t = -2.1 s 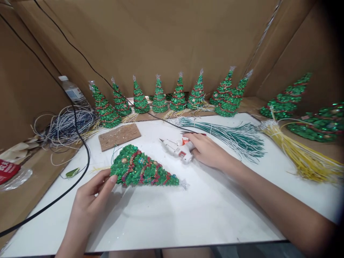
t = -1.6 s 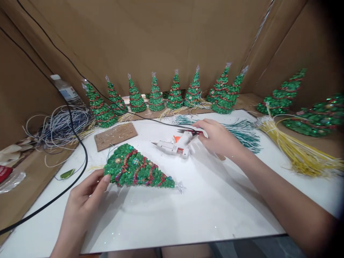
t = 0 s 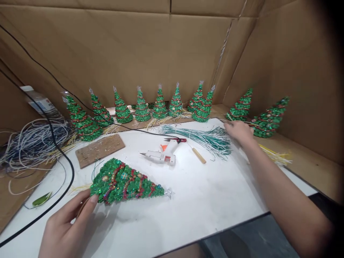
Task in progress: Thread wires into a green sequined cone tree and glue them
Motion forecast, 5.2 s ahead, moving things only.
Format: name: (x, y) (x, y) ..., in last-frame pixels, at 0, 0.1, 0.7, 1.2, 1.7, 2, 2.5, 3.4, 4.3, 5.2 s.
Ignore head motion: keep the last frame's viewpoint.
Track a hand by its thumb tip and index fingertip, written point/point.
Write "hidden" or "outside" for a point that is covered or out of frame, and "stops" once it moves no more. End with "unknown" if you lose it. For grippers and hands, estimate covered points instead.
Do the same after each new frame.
green sequined cone tree: hidden (124, 184) (126, 184) (125, 182) (125, 182) (124, 183) (124, 183) (123, 184) (115, 187) (115, 180)
yellow and white wire pair: hidden hidden (244, 108) (240, 108) (227, 85) (172, 108) (125, 156) (146, 175) (157, 209) (123, 256)
right hand: (223, 124)/(228, 125) (225, 121)/(228, 124) (241, 111)/(242, 104) (241, 103)/(243, 98) (231, 77)/(231, 74) (167, 110)/(169, 108) (128, 154)/(129, 150) (119, 175)/(118, 183) (111, 185)/(116, 189) (103, 204)/(114, 207)

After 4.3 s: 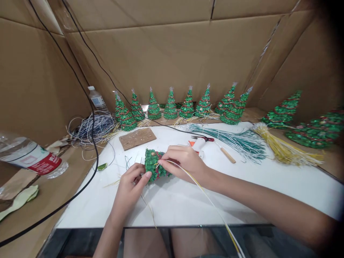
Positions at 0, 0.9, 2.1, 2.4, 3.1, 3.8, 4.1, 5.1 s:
yellow and white wire pair: (198, 185) (173, 209) (175, 213) (183, 211) (182, 212) (188, 207) (189, 201) (182, 193)
left hand: (149, 171)/(148, 180) (149, 171)/(148, 179) (140, 171)/(144, 165) (143, 171)/(142, 168) (144, 170)/(142, 168) (144, 171)/(142, 168) (144, 171)/(142, 168) (144, 172)/(145, 167)
right hand: (160, 161)/(163, 165) (156, 173)/(161, 178) (156, 181)/(155, 181) (162, 178)/(154, 179) (158, 176)/(159, 179) (160, 177)/(161, 181) (158, 174)/(159, 178) (162, 183)/(156, 181)

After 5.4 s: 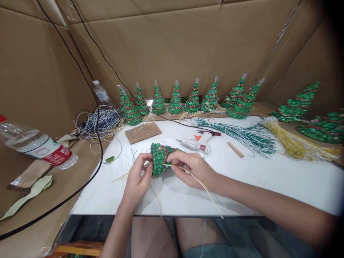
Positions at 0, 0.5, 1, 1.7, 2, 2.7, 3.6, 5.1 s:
green sequined cone tree: (164, 157) (167, 157) (165, 157) (164, 156) (166, 159) (167, 158) (175, 156) (174, 155)
yellow and white wire pair: (188, 172) (181, 169) (173, 169) (167, 166) (166, 167) (165, 166) (162, 168) (159, 173)
left hand: (150, 163)/(154, 159) (146, 158)/(152, 158) (146, 160)/(151, 172) (148, 162)/(154, 171) (148, 162)/(154, 166) (141, 161)/(150, 155) (159, 158)/(161, 161) (164, 160)/(168, 163)
right hand: (176, 167)/(169, 165) (181, 170)/(173, 170) (177, 170)/(168, 170) (170, 169)/(164, 167) (177, 171)/(173, 173) (181, 172)/(181, 176) (184, 177)/(186, 178) (181, 164)/(176, 166)

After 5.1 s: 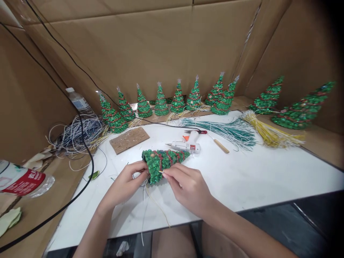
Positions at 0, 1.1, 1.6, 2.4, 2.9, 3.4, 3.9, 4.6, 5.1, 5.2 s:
left hand: (151, 169)/(157, 171) (151, 169)/(158, 172) (153, 172)/(160, 170) (156, 171)/(159, 176) (156, 173)/(158, 177) (156, 172)/(158, 176) (155, 173)/(158, 176) (154, 174)/(159, 174) (154, 174)/(150, 179) (154, 174)/(152, 179)
right hand: (168, 173)/(163, 175) (164, 172)/(162, 178) (163, 168)/(167, 161) (156, 176)/(154, 148) (155, 174)/(155, 147) (158, 173)/(155, 144) (158, 172)/(156, 144) (162, 168)/(157, 143) (194, 170)/(170, 134) (198, 169)/(171, 133)

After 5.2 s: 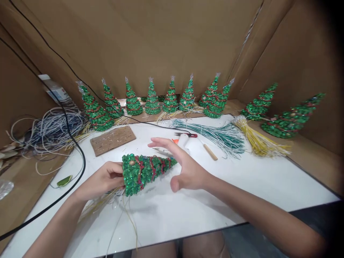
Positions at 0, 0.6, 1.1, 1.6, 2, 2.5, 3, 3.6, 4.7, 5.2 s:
white hot glue gun: (182, 144) (176, 150) (181, 147) (182, 182) (180, 185) (180, 187) stops
left hand: (132, 184)/(128, 190) (134, 182)/(135, 189) (136, 180)/(134, 191) (135, 186)/(129, 193) (135, 186)/(130, 192) (137, 187)/(132, 191) (135, 185)/(131, 190) (135, 185)/(134, 188) (126, 190)/(130, 186) (127, 190)/(131, 188)
right hand: (173, 196)/(152, 140) (187, 143)/(173, 142) (182, 145)/(178, 140) (181, 154)/(180, 157) (179, 155)/(175, 157) (179, 156)/(176, 160) (178, 155)/(176, 160) (179, 155)/(175, 159) (181, 155)/(177, 157) (182, 156)/(178, 156)

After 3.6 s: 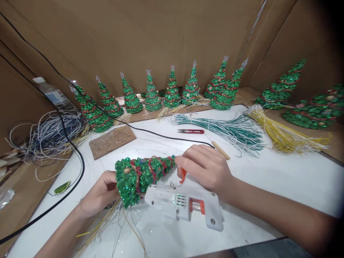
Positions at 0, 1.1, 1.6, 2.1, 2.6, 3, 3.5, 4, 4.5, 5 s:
green sequined cone tree: (140, 176) (140, 175) (141, 175) (141, 175) (141, 175) (141, 175) (141, 176) (141, 175) (140, 174) (132, 164)
white hot glue gun: (185, 201) (187, 201) (188, 201) (187, 205) (188, 207) (188, 206) (189, 203) (189, 202) (192, 147) (186, 140)
yellow and white wire pair: (116, 214) (118, 216) (119, 217) (120, 217) (120, 217) (119, 217) (119, 218) (119, 217) (116, 217) (98, 205)
left hand: (132, 195)/(131, 197) (121, 201)/(127, 196) (122, 202)/(128, 198) (124, 201)/(127, 200) (124, 202)/(127, 202) (124, 203)/(127, 201) (124, 202)/(125, 202) (122, 200)/(124, 200) (125, 199)/(127, 194) (112, 177)/(119, 168)
right hand: (181, 159)/(178, 163) (184, 158)/(180, 160) (185, 160)/(180, 160) (186, 162)/(180, 161) (182, 164)/(179, 164) (181, 164)/(179, 163) (186, 163)/(181, 162) (186, 162)/(182, 161) (193, 139)/(194, 129) (198, 135)/(191, 129)

